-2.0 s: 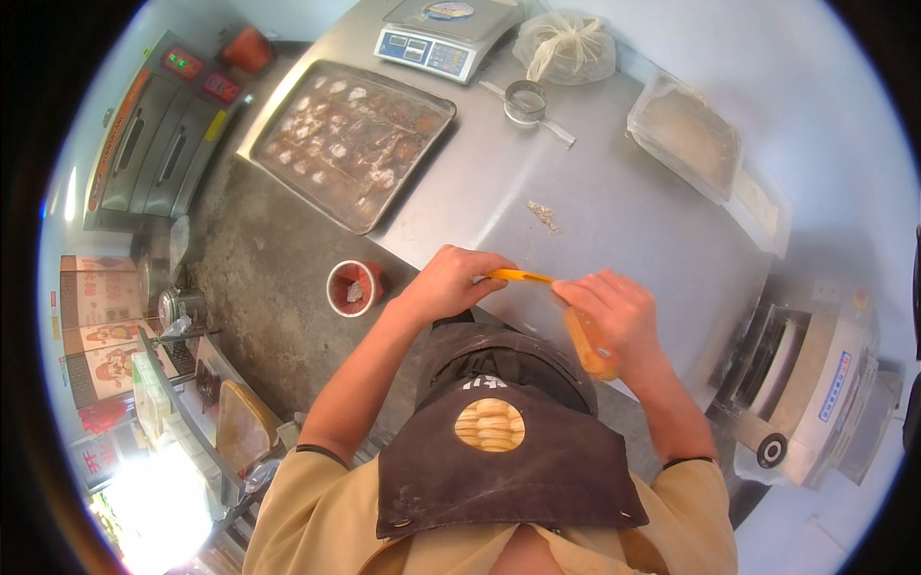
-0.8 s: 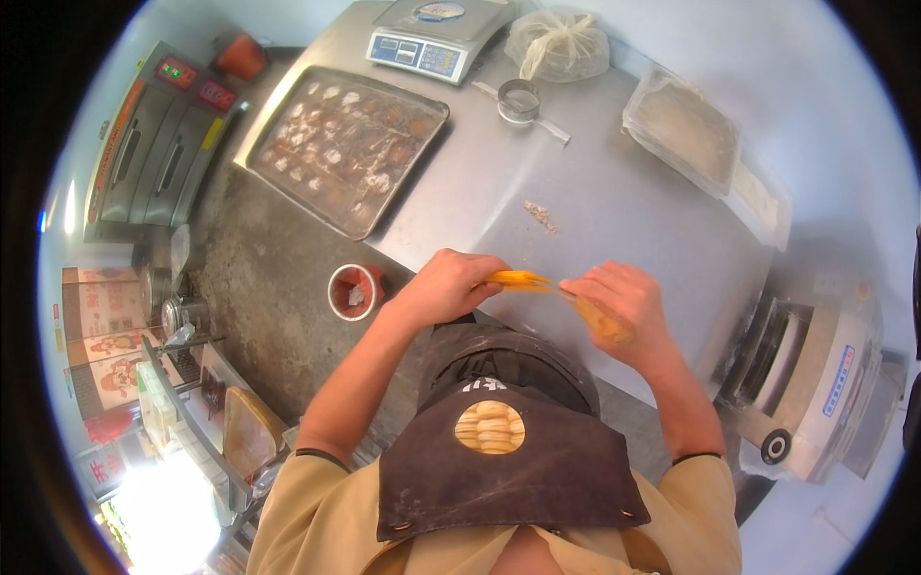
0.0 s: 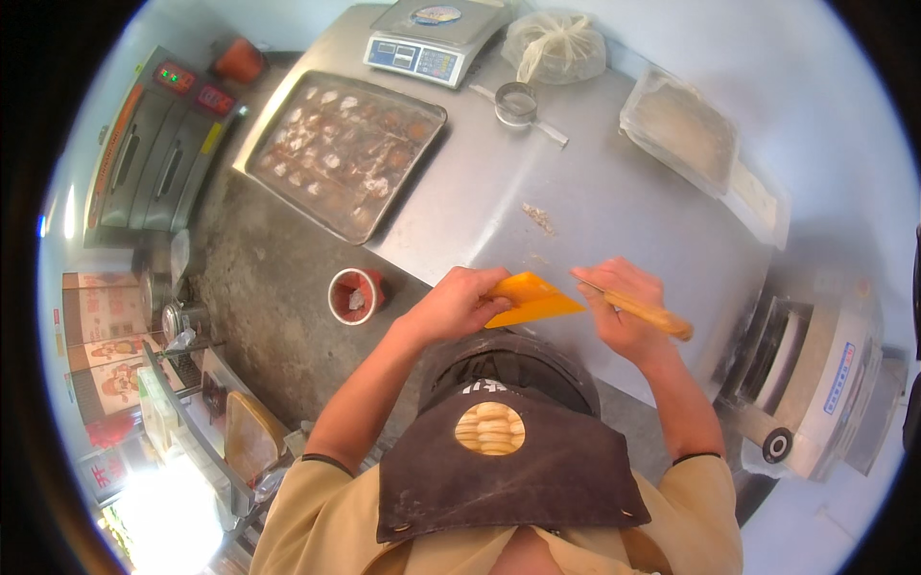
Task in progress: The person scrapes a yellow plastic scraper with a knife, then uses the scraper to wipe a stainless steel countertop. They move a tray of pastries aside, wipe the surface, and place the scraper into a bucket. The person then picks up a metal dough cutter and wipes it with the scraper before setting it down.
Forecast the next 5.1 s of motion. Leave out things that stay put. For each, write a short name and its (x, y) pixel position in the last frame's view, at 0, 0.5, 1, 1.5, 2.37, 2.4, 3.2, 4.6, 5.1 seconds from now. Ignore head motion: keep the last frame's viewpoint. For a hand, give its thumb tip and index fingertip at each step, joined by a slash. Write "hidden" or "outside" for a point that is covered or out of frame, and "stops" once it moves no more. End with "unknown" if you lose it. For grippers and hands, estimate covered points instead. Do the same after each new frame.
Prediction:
yellow plastic scraper: (528, 299) (522, 296) (522, 300) (523, 296) (518, 294) (518, 295) (520, 318) (520, 266) (522, 260)
metal scraper knife with wooden handle: (613, 299) (595, 293) (594, 314) (606, 288) (603, 307) (603, 308) (602, 331) (615, 309) (570, 321)
left hand: (505, 303)/(505, 290) (501, 300)/(505, 284) (501, 302)/(505, 289) (502, 301)/(504, 287) (498, 297)/(499, 283) (498, 298)/(498, 284) (507, 312)/(514, 299) (488, 274)/(508, 255) (487, 272)/(516, 250)

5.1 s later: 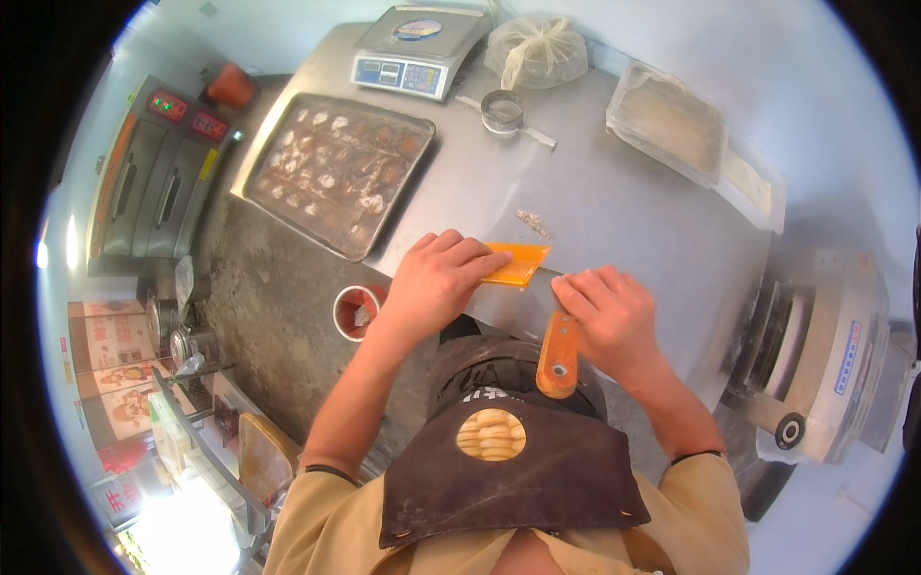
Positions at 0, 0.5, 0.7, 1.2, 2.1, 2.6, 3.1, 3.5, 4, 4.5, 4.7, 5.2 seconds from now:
metal scraper knife with wooden handle: (563, 322) (598, 290) (583, 314) (576, 329) (568, 325) (558, 325) (563, 316) (556, 313) (555, 309) (565, 297) (583, 294) (586, 305)
left hand: (478, 279)/(505, 256) (467, 275)/(495, 249) (469, 276)/(498, 249) (478, 281)/(500, 256) (485, 287)/(510, 266) (486, 290)/(507, 269) (477, 278)/(498, 257) (482, 278)/(502, 257) (482, 281)/(500, 257) (481, 279)/(489, 257) stops
right hand: (574, 301)/(566, 286) (597, 295)/(595, 276) (581, 308)/(578, 288) (583, 312)/(575, 294) (575, 317)/(566, 296) (583, 311)/(572, 301) (582, 301)/(571, 289) (583, 299)/(570, 288) (586, 298)/(575, 290) (593, 293)/(581, 277) (599, 289)/(588, 272) (590, 302)/(579, 282)

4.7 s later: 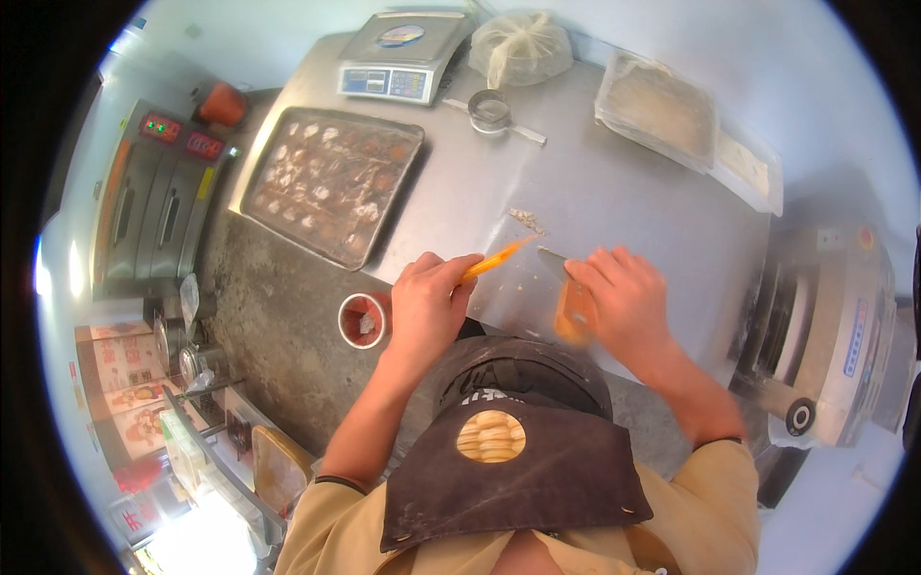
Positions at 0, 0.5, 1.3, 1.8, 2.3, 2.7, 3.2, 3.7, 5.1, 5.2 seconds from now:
yellow plastic scraper: (491, 262) (496, 264) (495, 275) (485, 252) (489, 257) (487, 258) (488, 254) (486, 251) (475, 233) (472, 231)
metal scraper knife with wooden handle: (574, 290) (577, 302) (543, 312) (598, 262) (574, 291) (554, 289) (629, 303) (612, 314) (572, 315) (573, 314)
left hand: (468, 281)/(474, 259) (468, 283)/(479, 259) (470, 285)/(482, 268) (456, 269)/(467, 247) (466, 271)/(475, 251) (464, 271)/(474, 250) (462, 271)/(474, 243) (460, 269)/(463, 243) (450, 234)/(474, 235) (444, 232)/(469, 230)
right hand: (590, 285)/(577, 268) (581, 298)/(568, 278) (571, 303)/(554, 292) (579, 271)/(580, 268) (574, 284)/(566, 270) (575, 284)/(566, 262) (591, 295)/(594, 297) (576, 306)/(582, 312) (529, 321)/(526, 322) (529, 319)/(527, 322)

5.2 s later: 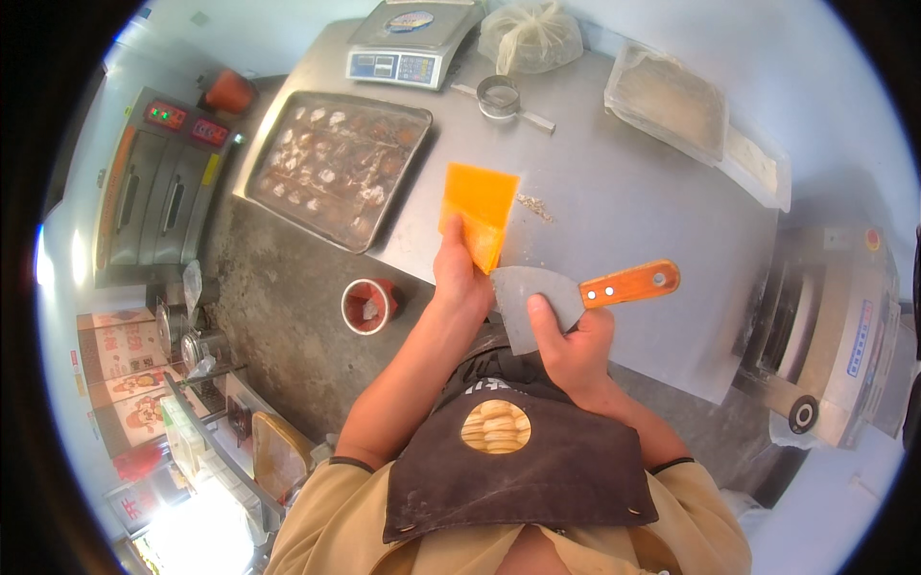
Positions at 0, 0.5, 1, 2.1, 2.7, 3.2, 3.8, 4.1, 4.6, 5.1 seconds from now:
metal scraper knife with wooden handle: (581, 296) (580, 282) (586, 268) (604, 269) (608, 285) (602, 281) (598, 278) (600, 268) (593, 257) (595, 257)
left hand: (450, 213)/(476, 212) (433, 211)/(449, 197) (442, 219)/(462, 205) (447, 220)/(464, 205) (447, 216)/(468, 194) (444, 218)/(464, 197) (445, 212)/(460, 197) (446, 211)/(458, 199) (450, 207)/(461, 194) (459, 206)/(475, 195)
right hand: (537, 300)/(534, 303) (539, 289)/(549, 252) (546, 272)/(556, 236) (563, 264)/(567, 233) (562, 273)/(569, 238) (557, 276)/(559, 245) (559, 279)/(556, 249) (564, 272)/(553, 247) stops

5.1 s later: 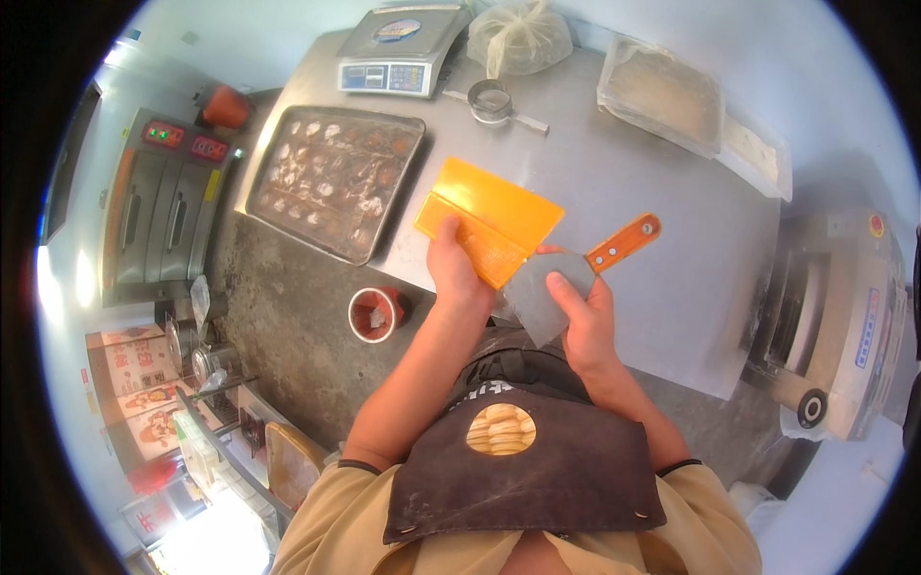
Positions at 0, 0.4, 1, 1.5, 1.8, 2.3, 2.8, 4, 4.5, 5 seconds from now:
yellow plastic scraper: (488, 220) (492, 219) (491, 219) (503, 225) (512, 231) (522, 232) (509, 216) (493, 204) (494, 208) (480, 198)
metal scraper knife with wooden handle: (589, 263) (590, 259) (591, 264) (592, 264) (590, 264) (602, 264) (613, 263) (587, 252) (602, 255) (591, 253)
left hand: (453, 217)/(468, 204) (457, 216)/(466, 204) (457, 215)/(464, 202) (467, 221)/(483, 212) (479, 224)/(495, 215) (495, 225)/(511, 228) (476, 211)/(492, 203) (454, 202)/(466, 192) (456, 205)/(467, 197) (445, 199)/(451, 186)
right hand: (554, 274)/(541, 253) (557, 272)/(547, 257) (559, 276)/(552, 259) (557, 280)/(550, 267) (557, 279)/(549, 264) (565, 281)/(554, 267) (571, 274)/(566, 262) (558, 266)/(548, 251) stops

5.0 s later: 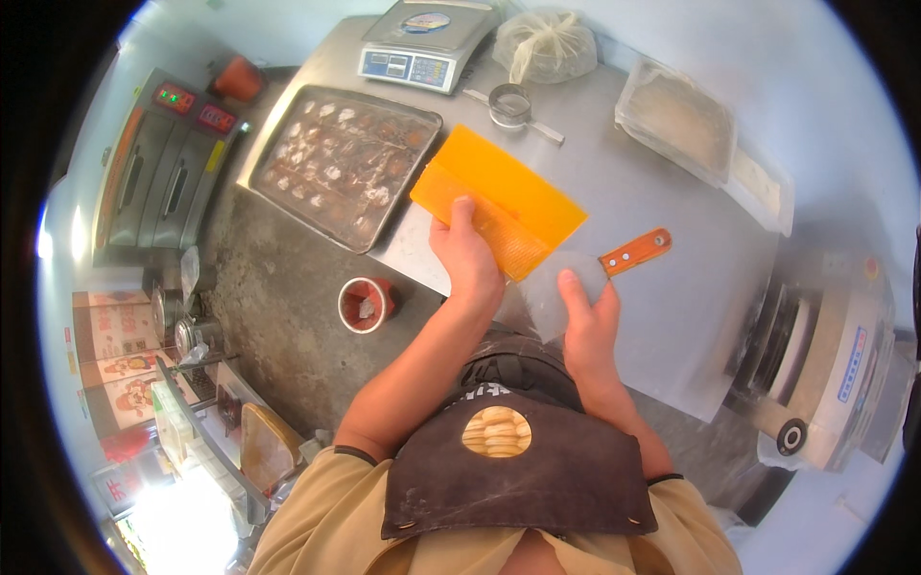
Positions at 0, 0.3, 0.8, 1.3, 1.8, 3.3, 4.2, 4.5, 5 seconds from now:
yellow plastic scraper: (498, 200) (500, 205) (515, 220) (508, 215) (501, 210) (553, 294) (519, 247) (529, 240) (538, 252)
metal scraper knife with wooden handle: (602, 266) (595, 268) (598, 270) (611, 268) (588, 275) (621, 255) (571, 263) (592, 309) (602, 273)
left hand: (464, 196)/(471, 184) (463, 199)/(471, 183) (479, 208)/(493, 201) (471, 204)/(478, 195) (469, 201)/(474, 191) (520, 270)/(548, 264) (484, 242)/(510, 231) (490, 235)/(518, 226) (502, 247)/(523, 241)
right hand: (570, 272)/(565, 261) (561, 277)/(555, 254) (565, 282)/(554, 266) (577, 278)/(568, 264) (565, 275)/(552, 257) (569, 253)/(559, 245) (521, 260)/(529, 240) (538, 271)/(542, 257) (556, 252)/(562, 237)

